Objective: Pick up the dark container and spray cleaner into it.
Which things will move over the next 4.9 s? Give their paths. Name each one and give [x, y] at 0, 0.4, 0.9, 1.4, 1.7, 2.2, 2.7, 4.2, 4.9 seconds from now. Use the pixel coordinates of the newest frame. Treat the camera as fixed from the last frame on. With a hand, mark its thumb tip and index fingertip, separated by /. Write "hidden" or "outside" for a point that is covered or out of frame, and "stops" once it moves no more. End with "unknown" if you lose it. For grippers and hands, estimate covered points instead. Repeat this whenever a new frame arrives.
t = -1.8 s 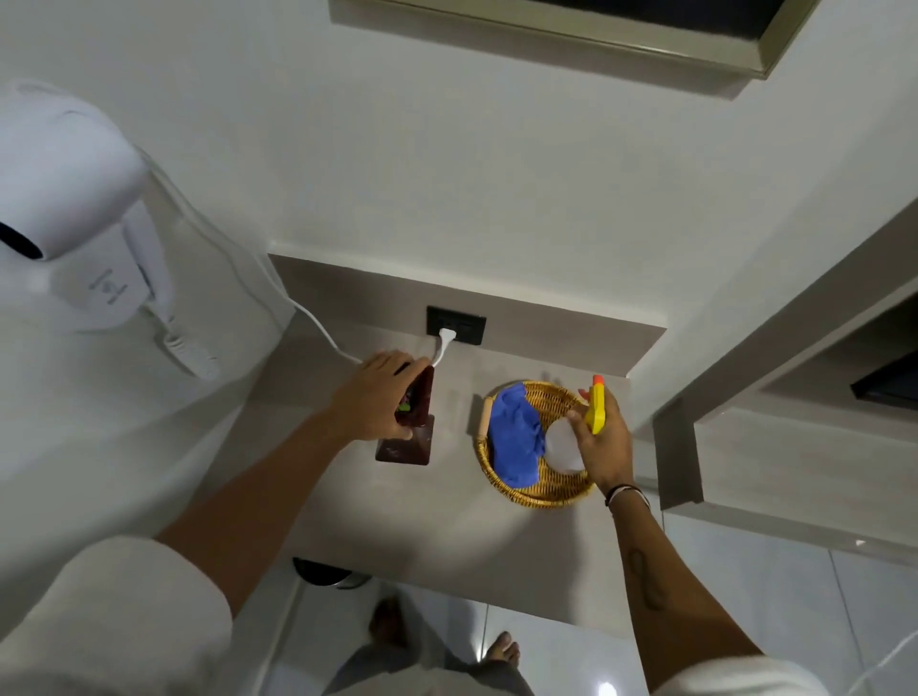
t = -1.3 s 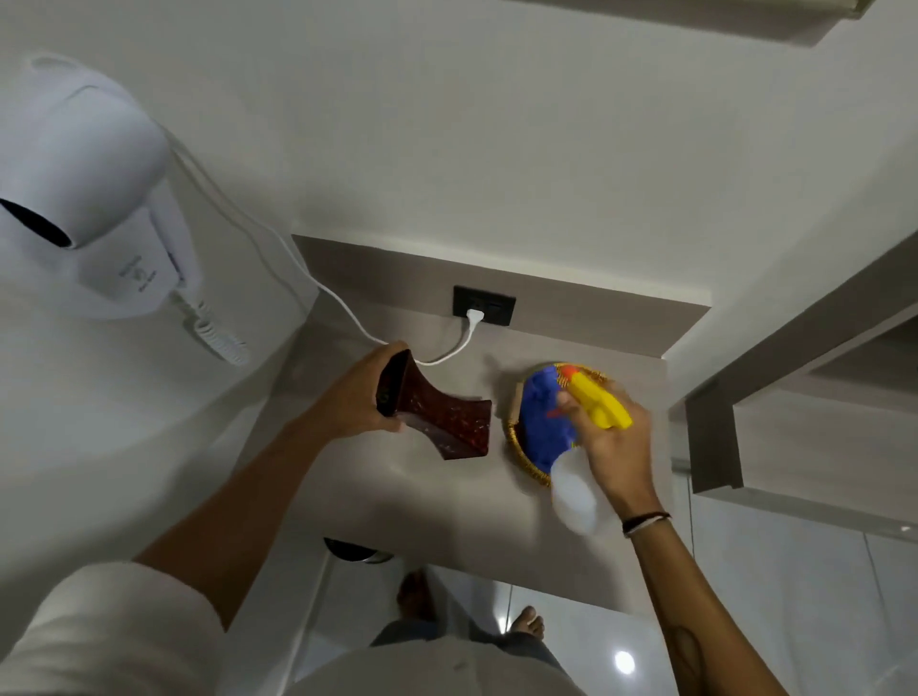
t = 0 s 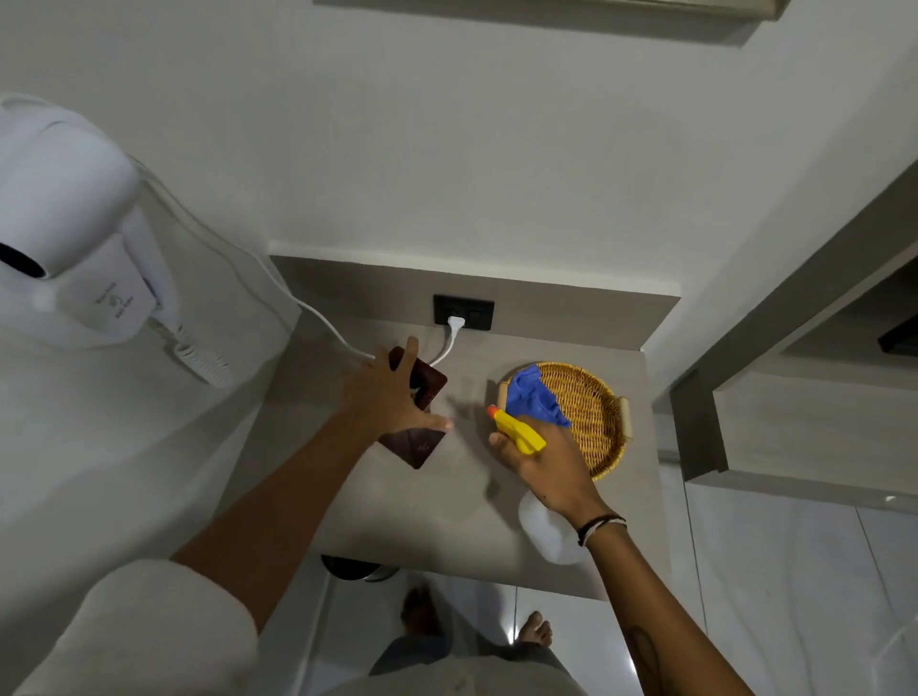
dark red vase-shaped container: [415, 413] [412, 428] [418, 417] [411, 413] [413, 416] [408, 403] [408, 405] [407, 432] [393, 432]
spray bottle with yellow trigger head: [538, 488] [537, 492] [520, 479] [527, 478] [535, 479] [509, 477] [517, 479] [515, 493] [505, 496]
left hand: [455, 425]/[415, 339] [381, 469]/[445, 363] [381, 436]/[393, 369] [377, 432]/[384, 366] [388, 430]/[384, 368] [403, 376]/[371, 379] [404, 377]/[365, 378] [411, 421]/[389, 370] [407, 401]/[387, 382]
right hand: [497, 430]/[504, 438] [489, 436]/[501, 451] [471, 426]/[474, 441] [473, 422]/[489, 441] [486, 425]/[498, 441] [455, 438]/[476, 449] [464, 435]/[482, 450] [463, 453]/[480, 463] [450, 451]/[474, 466]

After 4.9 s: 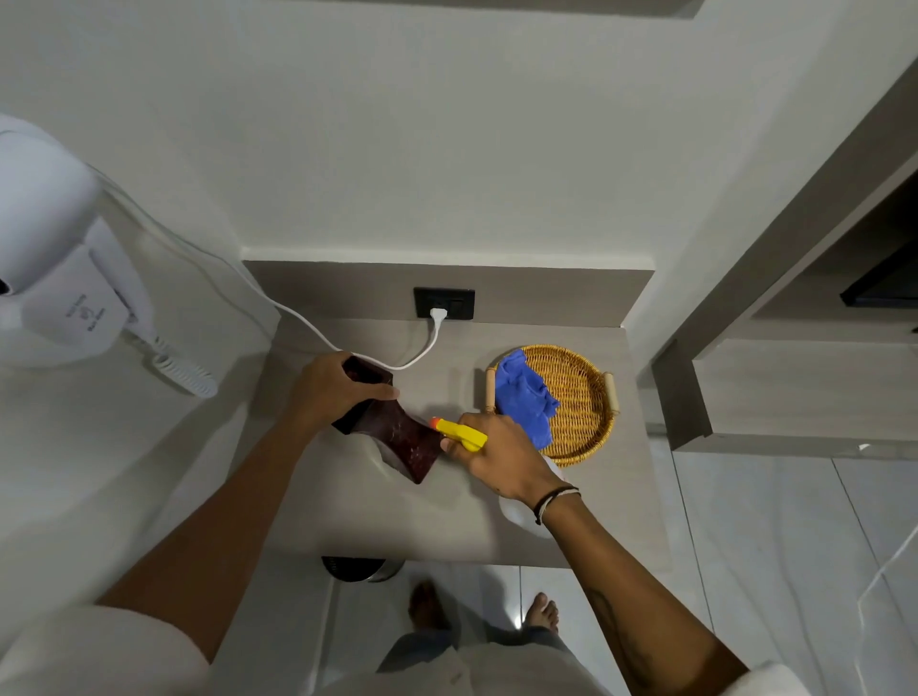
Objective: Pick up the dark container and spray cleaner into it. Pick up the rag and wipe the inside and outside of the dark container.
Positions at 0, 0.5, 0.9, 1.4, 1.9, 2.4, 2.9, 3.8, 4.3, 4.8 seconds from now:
dark red vase-shaped container: [386, 425] [390, 421] [403, 425] [404, 422] [403, 423] [402, 424] [391, 425] [378, 427] [400, 427] [406, 437]
spray bottle with yellow trigger head: [502, 478] [521, 486] [579, 397] [578, 389] stops
blue rag: [525, 397] [525, 397] [525, 397] [525, 397] [517, 364] [510, 367] [475, 391] [415, 423] [432, 425] [467, 448]
left hand: [397, 393]/[375, 377] [398, 390]/[369, 373] [416, 429]/[396, 369] [415, 444]/[406, 369] [408, 457]/[407, 378] [409, 453]/[407, 376] [388, 453]/[388, 378] [363, 460]/[366, 386] [405, 450]/[384, 385] [391, 498]/[421, 387]
right hand: [444, 438]/[469, 451] [468, 454]/[490, 460] [570, 347]/[581, 335] [563, 364]/[589, 343] [505, 403]/[513, 367] [501, 405]/[513, 369] [496, 414]/[509, 380] [425, 455]/[424, 426] [444, 435]/[446, 410] [470, 446]/[476, 426]

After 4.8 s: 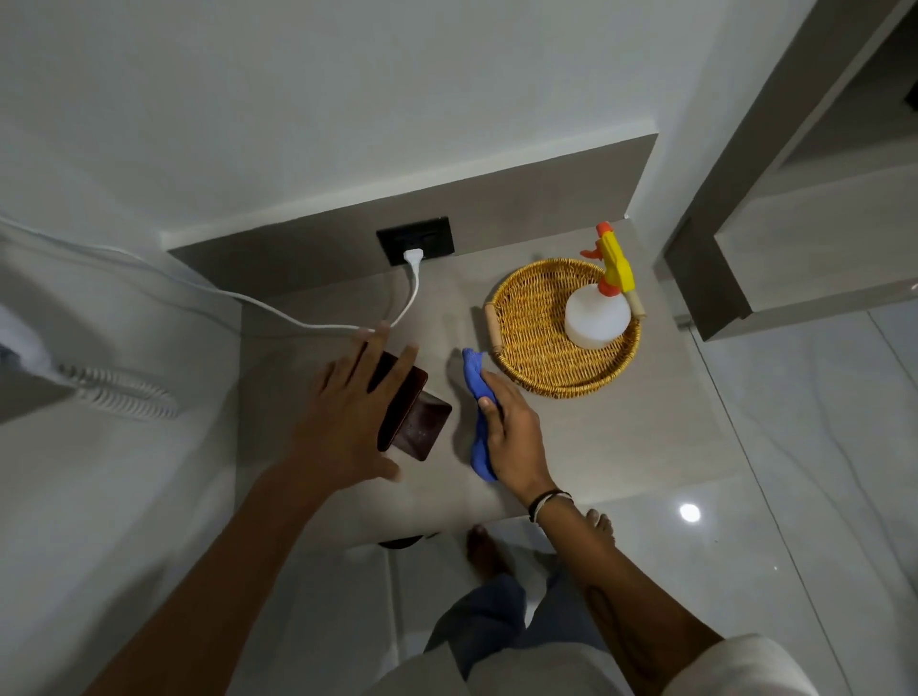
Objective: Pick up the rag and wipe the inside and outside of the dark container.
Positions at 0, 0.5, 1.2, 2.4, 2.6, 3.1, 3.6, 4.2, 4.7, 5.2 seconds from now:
dark red vase-shaped container: [407, 408] [377, 398] [357, 416] [418, 383] [417, 388] [382, 402] [385, 411] [393, 390] [404, 396] [376, 402]
blue rag: [479, 409] [396, 425] [415, 393] [495, 414] [494, 415] [429, 377] [451, 379] [473, 414] [479, 412] [383, 416]
left hand: [408, 478]/[409, 345] [384, 419]/[367, 379] [357, 453]/[320, 400] [445, 440]/[419, 312] [416, 419]/[407, 330] [391, 432]/[346, 380] [393, 444]/[337, 381] [385, 397]/[317, 348] [387, 449]/[353, 353] [386, 423]/[369, 385]
right hand: [485, 397]/[485, 373] [406, 413]/[404, 378] [427, 435]/[408, 393] [512, 402]/[510, 374] [511, 405]/[510, 375] [443, 426]/[421, 381] [460, 418]/[446, 380] [496, 394]/[490, 376] [500, 381]/[488, 371] [404, 406]/[396, 372]

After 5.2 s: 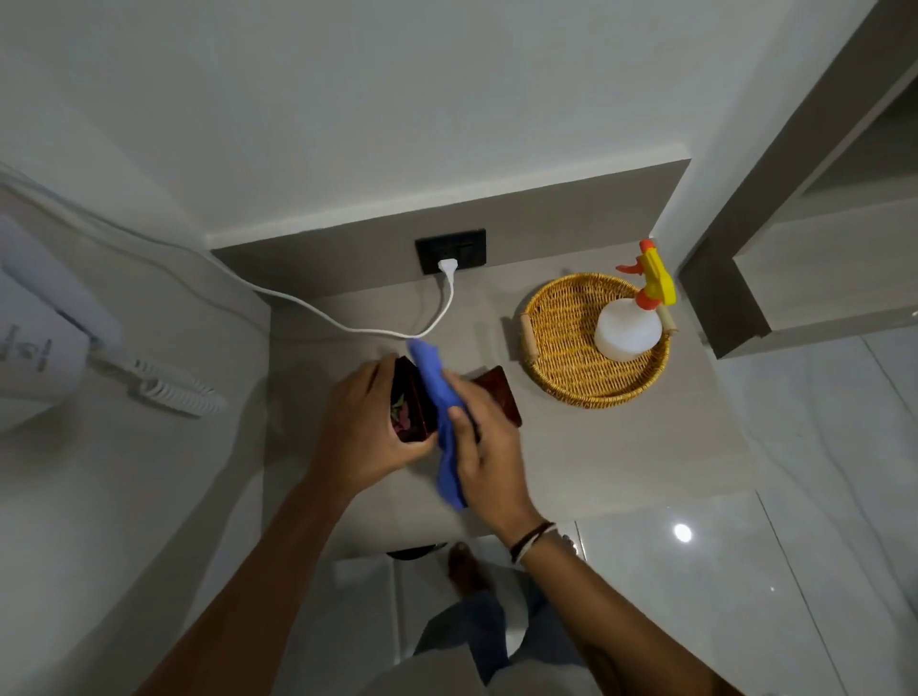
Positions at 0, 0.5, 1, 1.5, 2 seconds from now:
dark red vase-shaped container: [427, 403] [417, 402] [438, 397] [449, 393] [451, 391]
blue rag: [442, 416] [436, 394] [491, 379] [586, 310] [562, 311]
left hand: [438, 424]/[419, 387] [433, 430]/[397, 393] [444, 430]/[396, 373] [478, 433]/[425, 355] [473, 396]/[431, 346]
right hand: [460, 407]/[452, 374] [435, 427]/[422, 387] [500, 419]/[488, 379] [594, 349]/[598, 309] [548, 354]/[545, 317]

